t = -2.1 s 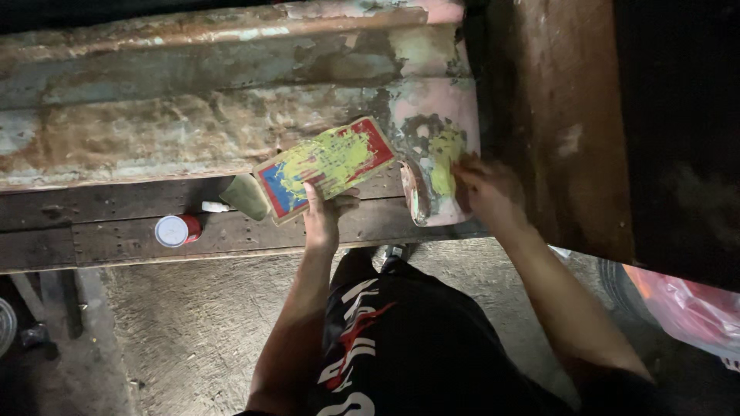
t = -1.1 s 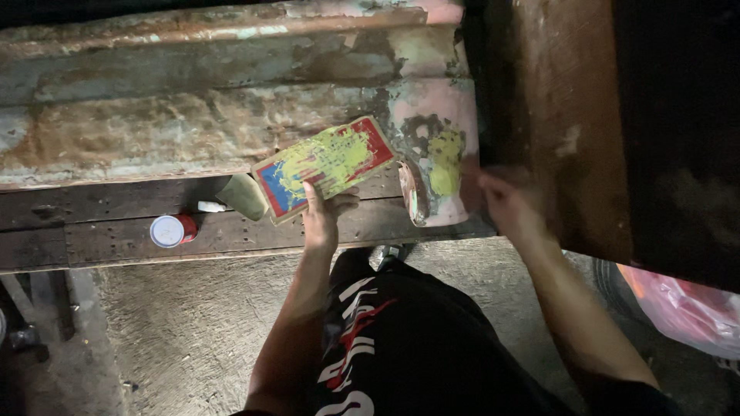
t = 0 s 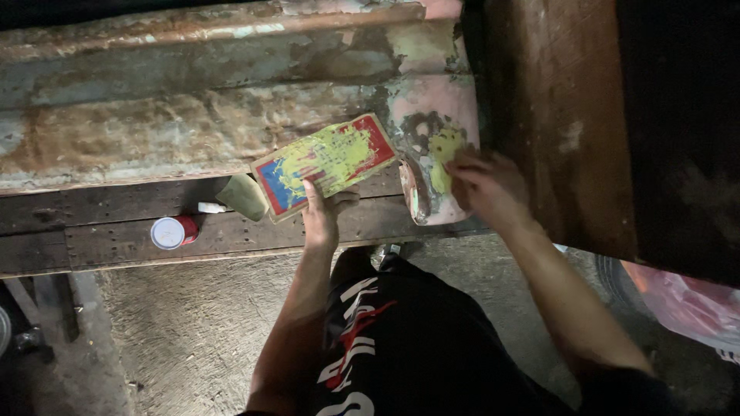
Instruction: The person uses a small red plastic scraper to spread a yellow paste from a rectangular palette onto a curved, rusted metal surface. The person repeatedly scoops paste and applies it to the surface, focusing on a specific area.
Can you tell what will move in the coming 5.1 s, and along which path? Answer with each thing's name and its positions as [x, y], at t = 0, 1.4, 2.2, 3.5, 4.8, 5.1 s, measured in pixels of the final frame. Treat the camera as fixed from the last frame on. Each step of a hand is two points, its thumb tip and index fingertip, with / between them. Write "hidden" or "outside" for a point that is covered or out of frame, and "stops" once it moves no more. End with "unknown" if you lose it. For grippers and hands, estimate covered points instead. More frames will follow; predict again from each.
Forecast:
red and blue rectangular palette with yellow paste: [324, 165] [328, 162] [331, 165] [349, 173] [325, 166] [323, 166]
small red plastic scraper: [458, 165] [464, 190] [462, 185] [446, 155] [401, 150] [386, 155]
left hand: [303, 182]/[339, 175] [306, 178]/[334, 169] [309, 181]/[336, 170] [316, 195]/[352, 179] [269, 181]/[328, 142] [262, 172]/[323, 140]
right hand: [464, 177]/[449, 174] [468, 207]/[454, 191] [467, 205]/[461, 192] [461, 159]/[458, 147] [414, 142]/[415, 132] [399, 146]/[398, 133]

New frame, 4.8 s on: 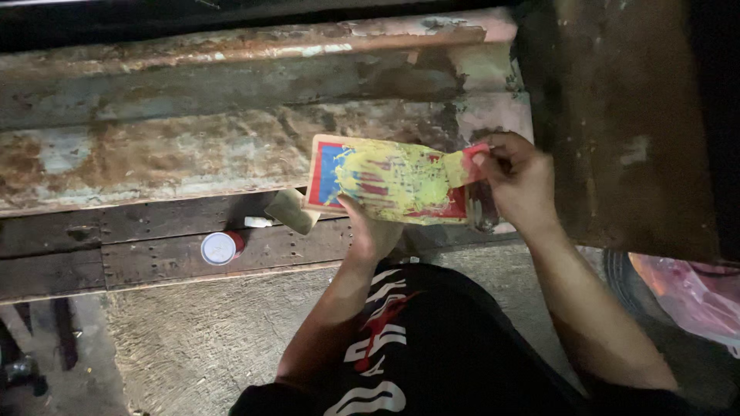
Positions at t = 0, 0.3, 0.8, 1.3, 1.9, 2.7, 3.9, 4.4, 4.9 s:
red and blue rectangular palette with yellow paste: [387, 180] [386, 181] [391, 183] [408, 181] [409, 179] [403, 186] [398, 187] [402, 188] [406, 186]
small red plastic scraper: [466, 165] [458, 171] [460, 170] [482, 174] [485, 168] [475, 168] stops
left hand: [336, 196]/[387, 158] [330, 187]/[382, 156] [337, 193]/[394, 162] [348, 183]/[409, 155] [364, 201]/[410, 167] [369, 207]/[420, 179] [368, 200]/[407, 182] [369, 203]/[415, 182] [378, 202]/[416, 181]
right hand: [480, 158]/[481, 148] [472, 162]/[470, 150] [477, 162]/[473, 149] [494, 167]/[491, 151] [496, 161]/[496, 148] [487, 163]/[488, 149] [490, 159]/[494, 144] [478, 162]/[473, 156] [485, 159]/[488, 143]

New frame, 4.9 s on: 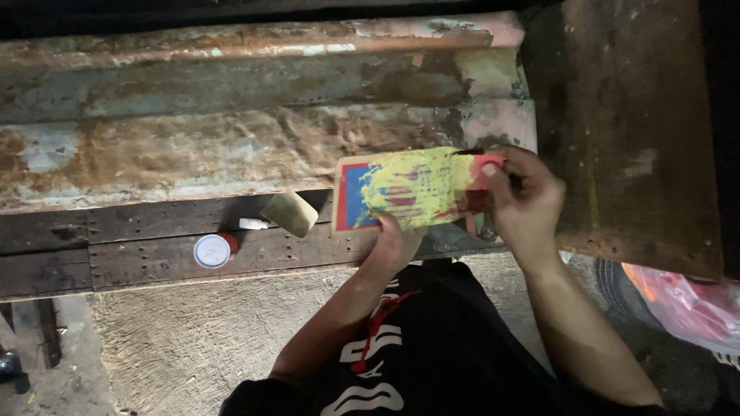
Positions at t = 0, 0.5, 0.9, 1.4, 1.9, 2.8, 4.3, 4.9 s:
red and blue rectangular palette with yellow paste: [405, 188] [403, 191] [422, 193] [427, 203] [419, 211] [393, 169] [413, 198] [406, 201]
small red plastic scraper: [476, 171] [453, 177] [479, 165] [468, 166] [461, 181] [455, 169] [418, 137] [411, 164]
left hand: [376, 204]/[415, 182] [376, 203]/[421, 185] [377, 198]/[416, 183] [381, 186]/[421, 178] [365, 169]/[420, 162] [348, 162]/[380, 147] [369, 149]/[392, 148] [360, 147]/[387, 144]
right hand: [489, 166]/[493, 150] [467, 171]/[470, 154] [496, 160]/[496, 142] [478, 161]/[475, 138] [458, 175]/[446, 162] [467, 165]/[462, 145] [426, 134]/[413, 108] [426, 164]/[411, 143]

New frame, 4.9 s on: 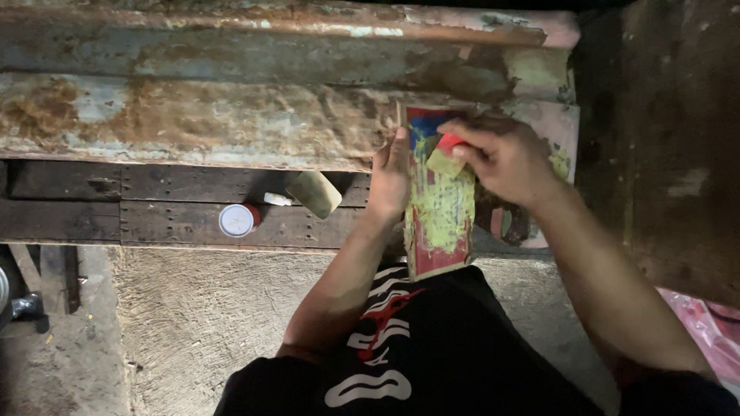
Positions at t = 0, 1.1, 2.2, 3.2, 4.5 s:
red and blue rectangular palette with yellow paste: [438, 192] [425, 187] [376, 204] [372, 206] [373, 192]
small red plastic scraper: [449, 155] [436, 191] [557, 182] [555, 175] [540, 197]
left hand: [400, 132]/[426, 133] [373, 142]/[401, 139] [331, 179]/[351, 175] [328, 190]/[349, 192] [326, 178]/[344, 167]
right hand: [464, 156]/[452, 134] [445, 191]/[429, 167] [568, 192]/[567, 184] [567, 183]/[561, 183] [543, 215]/[544, 212]

